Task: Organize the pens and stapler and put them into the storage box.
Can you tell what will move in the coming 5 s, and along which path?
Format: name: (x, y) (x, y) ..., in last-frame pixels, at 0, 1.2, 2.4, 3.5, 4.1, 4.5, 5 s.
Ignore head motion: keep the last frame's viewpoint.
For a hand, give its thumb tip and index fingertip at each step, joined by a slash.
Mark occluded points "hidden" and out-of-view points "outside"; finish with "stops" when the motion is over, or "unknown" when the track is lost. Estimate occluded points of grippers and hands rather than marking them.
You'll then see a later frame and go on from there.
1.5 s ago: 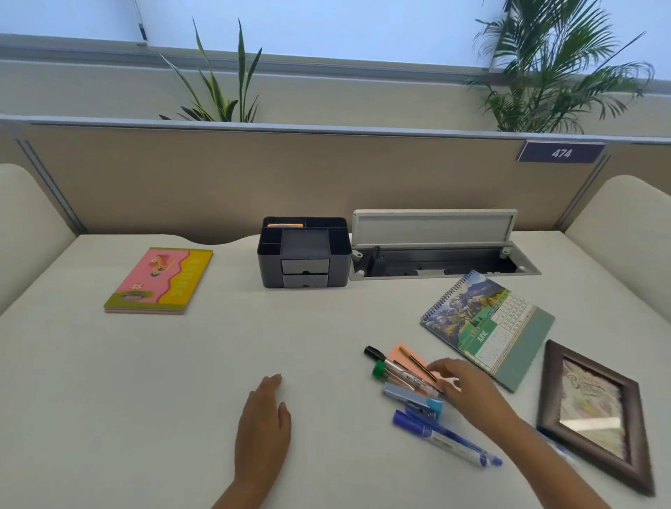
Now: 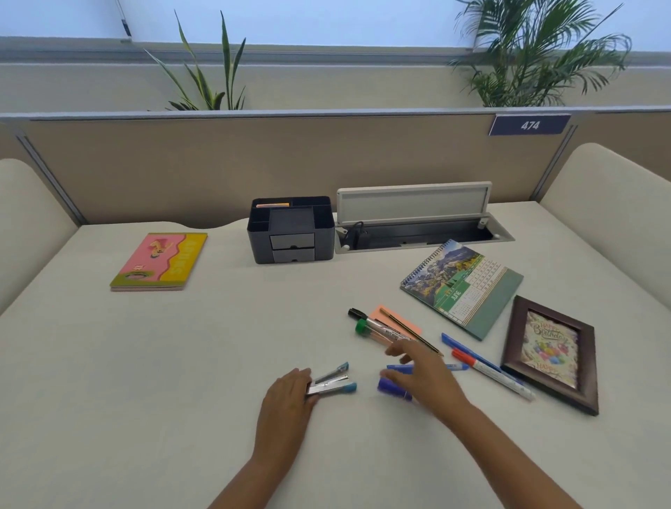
blue-capped marker: (396, 389) (362, 389) (326, 362) (282, 311) (291, 320) (292, 293) (272, 178)
red-capped marker: (492, 375) (492, 375) (334, 352) (289, 301) (298, 301) (306, 280) (289, 169)
black-capped marker: (377, 325) (377, 325) (377, 325) (301, 303) (307, 307) (301, 286) (280, 176)
left hand: (315, 396)/(310, 378) (351, 373)/(357, 375) (329, 349)/(334, 342) (290, 309)/(289, 304) (294, 325)/(296, 304) (297, 336)/(283, 312) (280, 327)/(274, 324)
right hand: (379, 371)/(382, 349) (435, 359)/(431, 344) (330, 338)/(328, 328) (294, 291)/(298, 279) (286, 325)/(282, 299) (286, 295)/(292, 291) (271, 177)/(277, 179)

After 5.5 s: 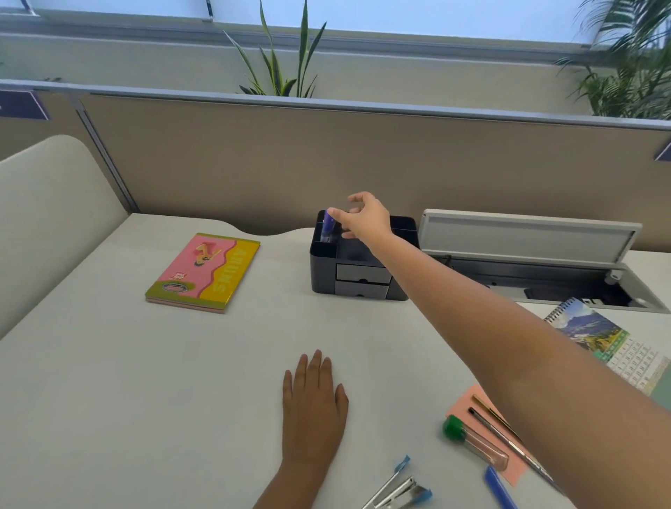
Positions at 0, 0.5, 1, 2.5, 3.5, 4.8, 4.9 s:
red-capped marker: (360, 206) (340, 222) stops
black-capped marker: (353, 209) (335, 219) (319, 227) stops
blue ballpoint pen: (500, 490) (500, 490) (473, 451) (407, 434) (409, 438) (361, 244) (354, 231)
blue ballpoint pen: outside outside outside outside outside (391, 250) (376, 231)
left hand: (335, 392)/(326, 377) (325, 399)/(329, 390) (308, 486)/(325, 455) (473, 503)/outside outside (326, 391)/(336, 380) (316, 409)/(328, 388)
right hand: (331, 211)/(347, 200) (401, 333)/(400, 314) outside/(537, 503) outside outside/(472, 491) (367, 251)/(380, 253) (356, 233)/(366, 234)

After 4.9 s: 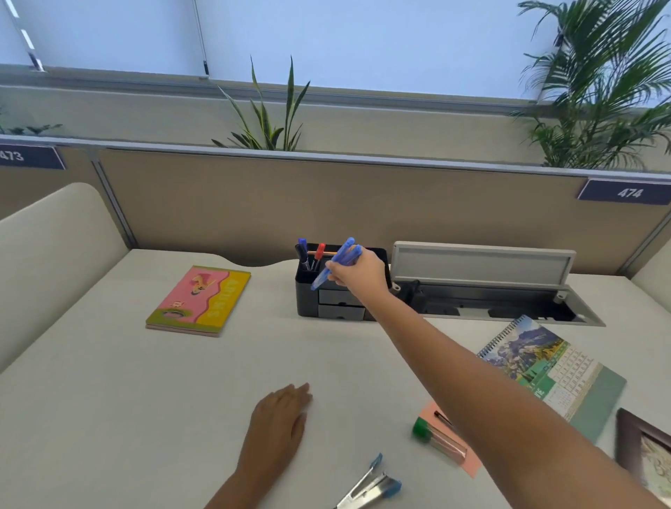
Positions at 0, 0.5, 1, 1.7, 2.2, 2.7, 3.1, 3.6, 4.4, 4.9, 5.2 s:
blue ballpoint pen: (333, 262) (304, 264) hidden hidden hidden hidden hidden hidden hidden hidden hidden
blue ballpoint pen: (345, 260) (310, 272) hidden hidden hidden hidden hidden hidden hidden hidden hidden
pair of thin pencils: (445, 420) (445, 420) (445, 420) (463, 432) (455, 415) (436, 372) (376, 306) (327, 264) (323, 263) (321, 269) (312, 275)
left hand: (299, 417)/(310, 399) (296, 409)/(308, 397) (317, 426)/(310, 399) (315, 498)/(310, 459) (302, 477)/(309, 438) (302, 472)/(308, 449) (304, 465)/(312, 439) (304, 464)/(312, 435) (304, 470)/(310, 434) stops
right hand: (330, 263)/(337, 264) (311, 273)/(319, 263) (436, 403)/(434, 392) (486, 464)/(493, 475) (495, 439)/(487, 432) (466, 379)/(463, 372) (408, 309)/(404, 301) (344, 260)/(340, 253) (338, 255)/(331, 253) (332, 255)/(326, 253) (325, 254)/(321, 242)

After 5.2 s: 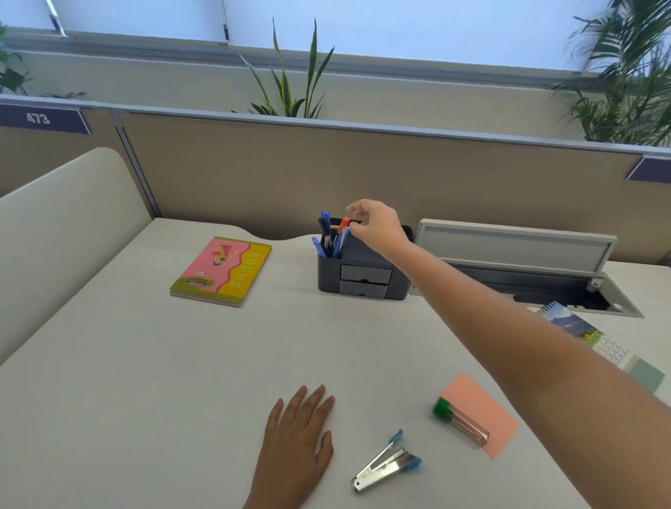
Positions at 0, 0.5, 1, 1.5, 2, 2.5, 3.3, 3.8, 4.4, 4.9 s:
silver and blue stapler: (386, 465) (386, 465) (386, 465) (386, 465) (386, 465) (386, 465) (377, 419) (387, 424) (417, 246) (408, 218)
green-capped clear glue tube: (461, 421) (461, 421) (461, 421) (452, 408) (442, 352) (415, 252) hidden hidden (400, 262) (400, 262)
left hand: (326, 441)/(333, 408) (322, 415)/(327, 409) (397, 491)/(368, 447) (374, 474)/(367, 455) (360, 433)/(353, 426) (362, 433)/(355, 419) (360, 420)/(357, 415) (372, 441)/(368, 426) (354, 389)/(352, 366) (354, 384)/(353, 365)
right hand: (352, 223)/(348, 210) (413, 362)/(404, 349) (487, 436)/(484, 408) (451, 414)/(440, 377) (432, 346)/(440, 328) (414, 249)/(428, 241) (402, 359)/(407, 343) (392, 421)/(393, 387) (423, 258)/(419, 236) (416, 227)/(402, 207)

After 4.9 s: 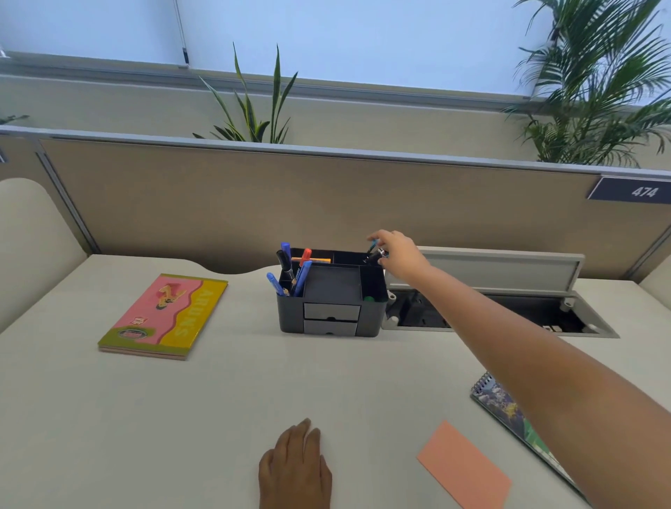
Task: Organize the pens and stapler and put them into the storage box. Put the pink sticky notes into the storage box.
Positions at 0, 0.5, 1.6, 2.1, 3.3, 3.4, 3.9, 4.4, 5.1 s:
pink sticky notes: (464, 467) (464, 467) (424, 486) (368, 499) (333, 252) (326, 236) (320, 241) (319, 259) (319, 259)
left hand: (321, 456)/(320, 431) (317, 460)/(321, 441) outside/(326, 486) (332, 474)/(342, 486) (302, 237)/(307, 239) (300, 219)/(306, 222) (287, 223)/(305, 226) (291, 227)/(307, 222) outside
right hand: (384, 260)/(369, 239) (414, 362)/(409, 327) (443, 500)/(441, 458) (397, 483)/(386, 465) (361, 247)/(353, 242) (353, 234)/(347, 229) (335, 221)/(324, 216) (342, 241)/(329, 231) outside

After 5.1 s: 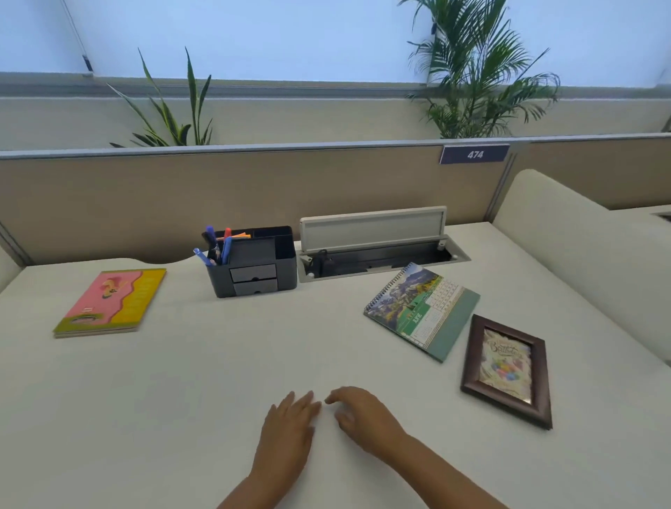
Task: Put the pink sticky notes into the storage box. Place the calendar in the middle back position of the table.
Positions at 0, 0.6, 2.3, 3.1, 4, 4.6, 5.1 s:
spiral desk calendar: (421, 310) (421, 310) (384, 352) (375, 348) (375, 360) (378, 368) (391, 367)
left hand: (310, 435)/(325, 417) (314, 446)/(318, 429) (361, 373)/(370, 376) (319, 352)/(315, 336) (335, 364)/(303, 336) (332, 371)/(314, 359) (331, 364)/(340, 377)
right hand: (338, 409)/(326, 394) (424, 402)/(418, 378) (390, 401)/(389, 390) (430, 341)/(439, 319) (424, 350)/(436, 338) (437, 345)/(440, 351) (477, 331)/(436, 348)

